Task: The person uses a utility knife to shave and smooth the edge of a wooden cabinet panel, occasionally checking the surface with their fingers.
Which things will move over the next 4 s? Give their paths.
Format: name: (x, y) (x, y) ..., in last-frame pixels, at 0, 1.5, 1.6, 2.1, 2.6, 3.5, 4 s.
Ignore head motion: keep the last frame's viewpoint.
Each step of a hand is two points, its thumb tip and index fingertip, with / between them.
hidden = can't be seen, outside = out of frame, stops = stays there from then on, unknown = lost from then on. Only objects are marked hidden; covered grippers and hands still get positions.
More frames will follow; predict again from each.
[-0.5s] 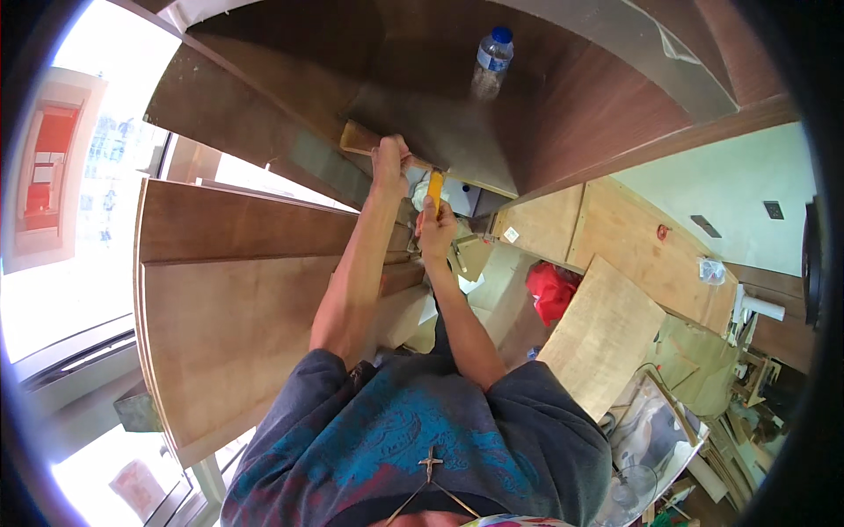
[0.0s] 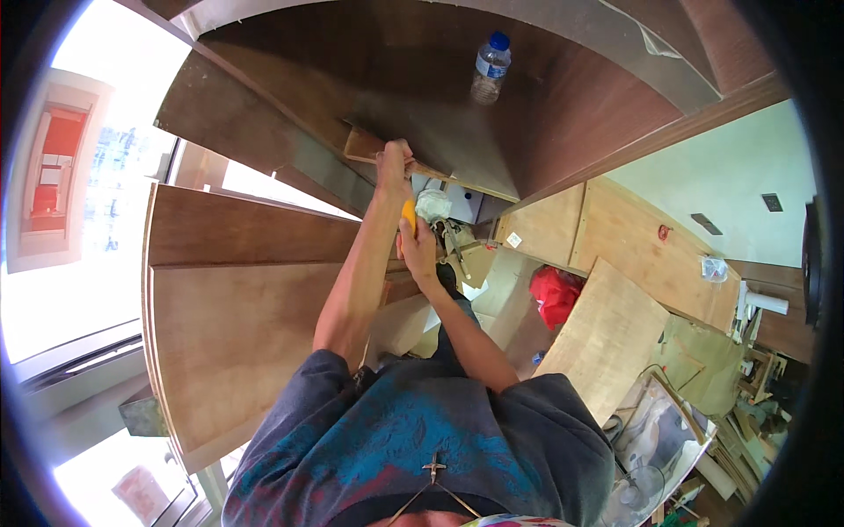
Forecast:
yellow utility knife: (407, 219) (416, 182) (421, 182) (436, 195) (430, 197) (418, 200) (419, 182)
right hand: (403, 219)/(402, 230) (413, 178)/(406, 186) (420, 182)/(413, 193) (440, 201)/(429, 215) (408, 169)/(397, 179) (420, 204)/(410, 220) (423, 179)/(411, 196)

